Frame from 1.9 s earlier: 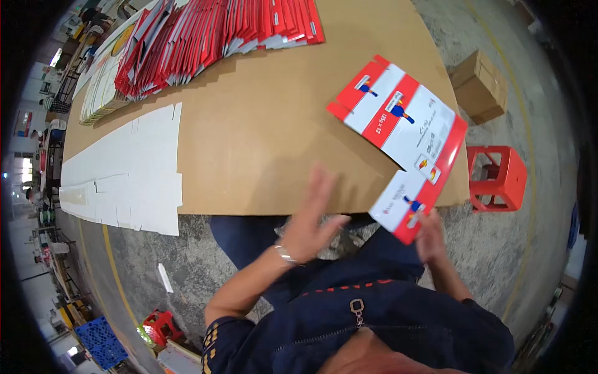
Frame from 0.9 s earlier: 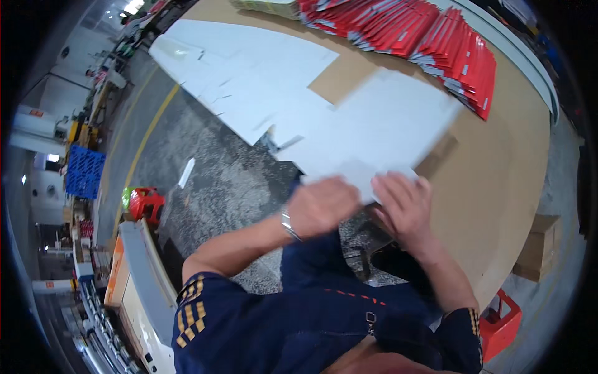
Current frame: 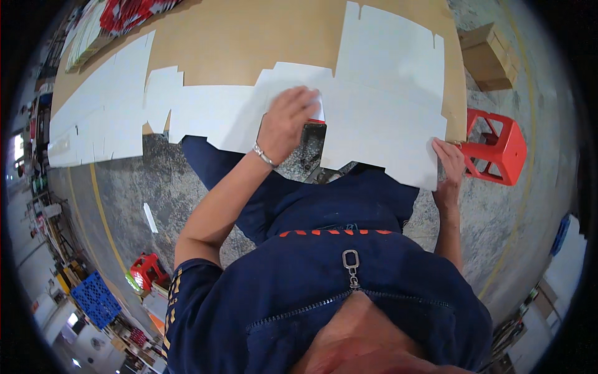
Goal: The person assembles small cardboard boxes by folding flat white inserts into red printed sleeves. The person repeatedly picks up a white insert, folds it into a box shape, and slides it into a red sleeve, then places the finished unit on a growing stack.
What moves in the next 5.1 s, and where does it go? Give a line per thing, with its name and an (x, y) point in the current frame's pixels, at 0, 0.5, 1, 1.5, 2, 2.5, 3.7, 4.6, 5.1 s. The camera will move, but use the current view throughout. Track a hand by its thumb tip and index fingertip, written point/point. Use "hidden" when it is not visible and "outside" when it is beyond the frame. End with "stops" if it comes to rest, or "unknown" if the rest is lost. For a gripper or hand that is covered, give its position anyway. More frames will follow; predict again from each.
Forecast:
red and white carton blank: (346, 108) (357, 96) (379, 100) (337, 88) (342, 75) (341, 73) (368, 64) (363, 59) (396, 27)
left hand: (307, 121)/(317, 103) (346, 107)/(347, 84) (374, 162)/(390, 111) (276, 157)/(286, 121) (296, 103)/(285, 75) (233, 127)/(214, 93) (305, 105)/(312, 77) (324, 61)/(301, 24) (235, 109)/(216, 70)
right hand: (431, 164)/(436, 142) (434, 136)/(458, 129) (403, 137)/(396, 134) (426, 113)/(414, 84) (406, 120)/(394, 91) (344, 137)/(335, 107) (362, 121)/(335, 100) (348, 136)/(342, 118) (439, 108)/(437, 101)

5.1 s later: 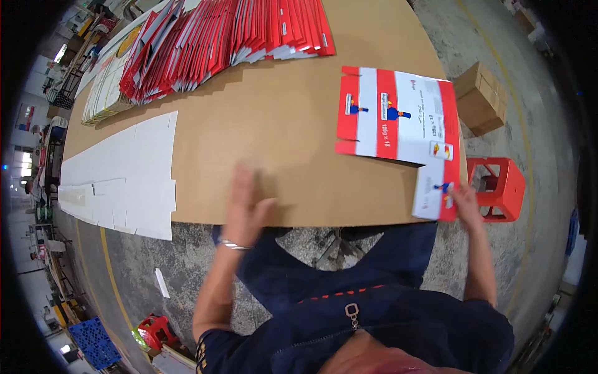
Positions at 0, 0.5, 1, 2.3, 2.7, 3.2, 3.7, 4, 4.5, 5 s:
red and white carton blank: (411, 126) (335, 20) (322, 24) stops
red and white carton blank: (123, 178) (123, 178) (216, 183) (358, 189) (395, 199) (373, 188) (371, 198) (370, 176) (375, 173) (383, 170)
left hand: (270, 209)/(252, 172) (174, 236)/(160, 214) (247, 248)/(247, 234) (363, 198)/(363, 180) (399, 246)/(408, 202) (369, 259)/(373, 215) (297, 213)/(304, 197) (332, 209)/(315, 173) (263, 208)/(219, 183) (293, 187)/(289, 164)
right hand: (445, 187)/(443, 179) (332, 34)/(332, 33) (302, 219)/(282, 212) (436, 199)/(454, 183) (406, 230)/(401, 222) (430, 203)/(423, 183) (439, 199)/(433, 171) (374, 219)/(366, 192) (355, 231)/(351, 197) (381, 211)/(357, 198)

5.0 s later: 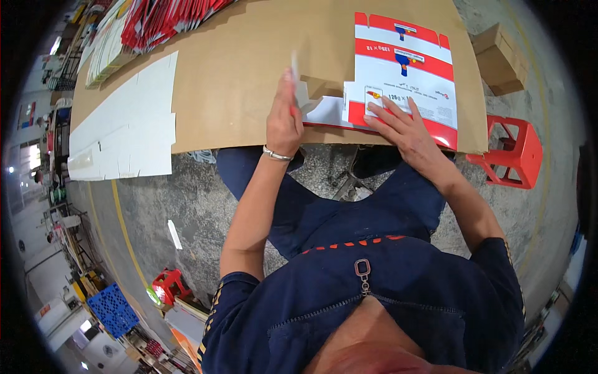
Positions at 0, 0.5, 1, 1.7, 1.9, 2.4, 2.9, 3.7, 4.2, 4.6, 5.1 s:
red and white carton blank: (392, 84) (396, 87) (395, 88) (427, 91) (415, 74) outside outside stops
red and white carton blank: (129, 129) (129, 129) (129, 129) (129, 129) (129, 129) (129, 129) (124, 132) (179, 139) (287, 98) (384, 120) (373, 97)
stack of white carton blanks: hidden hidden hidden hidden hidden (128, 134) (135, 136) (169, 141) (182, 126) stops
left hand: (297, 103)/(291, 78) (340, 127)/(345, 95) (342, 128)/(346, 101) (371, 122)/(361, 93) (377, 144)/(373, 105) (145, 175)/(133, 189) (144, 172)/(148, 170) (199, 158)/(195, 159) (235, 145)/(214, 125) (335, 137)/(341, 119) (383, 129)/(387, 119)
right hand: (393, 135)/(365, 116) (389, 138)/(363, 119) (383, 146)/(364, 121) (382, 170)/(371, 159) (419, 145)/(416, 137) (425, 3)/outside outside (257, 153)/(237, 151) (402, 108)/(390, 103) (463, 170)/(465, 159) (462, 146)/(487, 129)

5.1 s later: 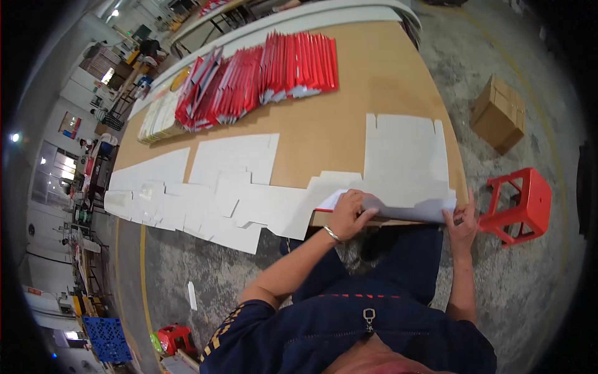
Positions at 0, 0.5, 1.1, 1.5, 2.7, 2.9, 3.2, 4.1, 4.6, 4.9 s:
red and white carton blank: (364, 187) (407, 199) (383, 166) (392, 171) (387, 168) (385, 168) (388, 169) (395, 168) stops
left hand: (369, 213)/(372, 204) (404, 241)/(411, 203) (360, 249)/(364, 209) (320, 218)/(328, 210) (302, 196)/(284, 175) (309, 180)/(292, 170) (315, 174)/(308, 167) (353, 202)/(357, 179) (360, 198)/(358, 168) (371, 173)/(361, 152)
right hand: (446, 215)/(467, 191) (412, 227)/(408, 221) (432, 198)/(424, 180) (443, 195)/(436, 176) (390, 219)/(385, 192) (390, 219)/(386, 193) (399, 212)/(388, 193) (399, 212)/(379, 195) (395, 217)/(382, 200) (391, 247)/(387, 234)

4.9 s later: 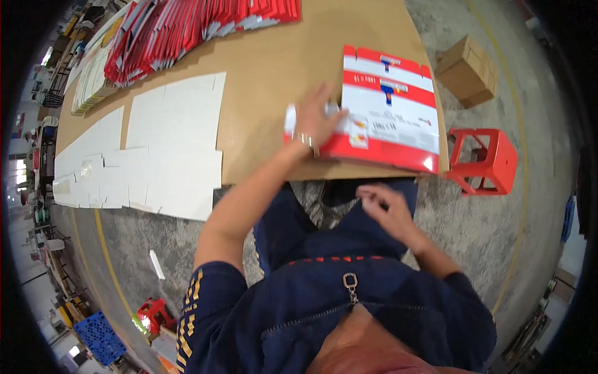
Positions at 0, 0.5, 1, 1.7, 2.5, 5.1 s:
red and white carton blank: (378, 114) (366, 50) outside stops
red and white carton blank: (166, 154) (166, 154) (161, 153) (246, 117) (367, 157) (360, 133)
left hand: (345, 116)/(332, 90) (246, 196)/(216, 160) (194, 211)/(191, 197) (211, 181)/(169, 171) (309, 165)/(314, 153) (271, 183)/(273, 146)
right hand: (370, 202)/(364, 187) (421, 79)/(421, 71) (289, 28)/(289, 16) (350, 131)/(342, 126) (443, 188)/(443, 176) (358, 176)/(354, 150)

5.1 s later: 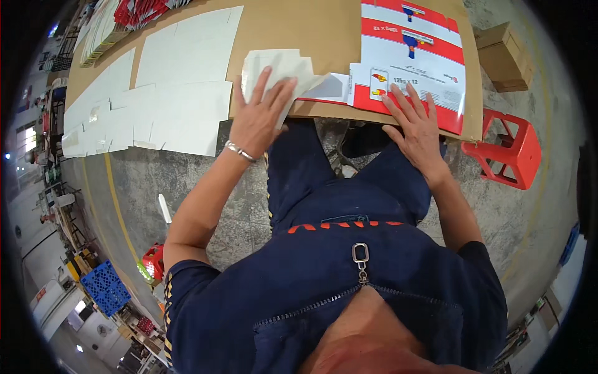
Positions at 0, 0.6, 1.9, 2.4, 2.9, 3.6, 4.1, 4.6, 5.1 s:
red and white carton blank: (392, 73) (405, 66) (411, 68) (433, 75) outside outside hidden hidden hidden
red and white carton blank: (176, 93) (176, 93) (176, 93) (176, 93) (176, 93) (205, 77) (331, 92) (358, 85) (386, 95)
left hand: (287, 120)/(293, 78) (292, 65)/(281, 49) (352, 99)/(348, 62) (384, 92)/(372, 61) (238, 141)/(211, 102) (233, 142)/(227, 123) (275, 116)/(287, 100) (356, 122)/(367, 108) (398, 138)/(409, 97)
right hand: (383, 124)/(382, 94) (395, 123)/(386, 98) (392, 127)/(382, 102) (386, 161)/(384, 141) (440, 7)/(444, 1) (266, 108)/(246, 91) (448, 127)/(445, 119) (446, 135)/(470, 114) (415, 145)/(412, 137)

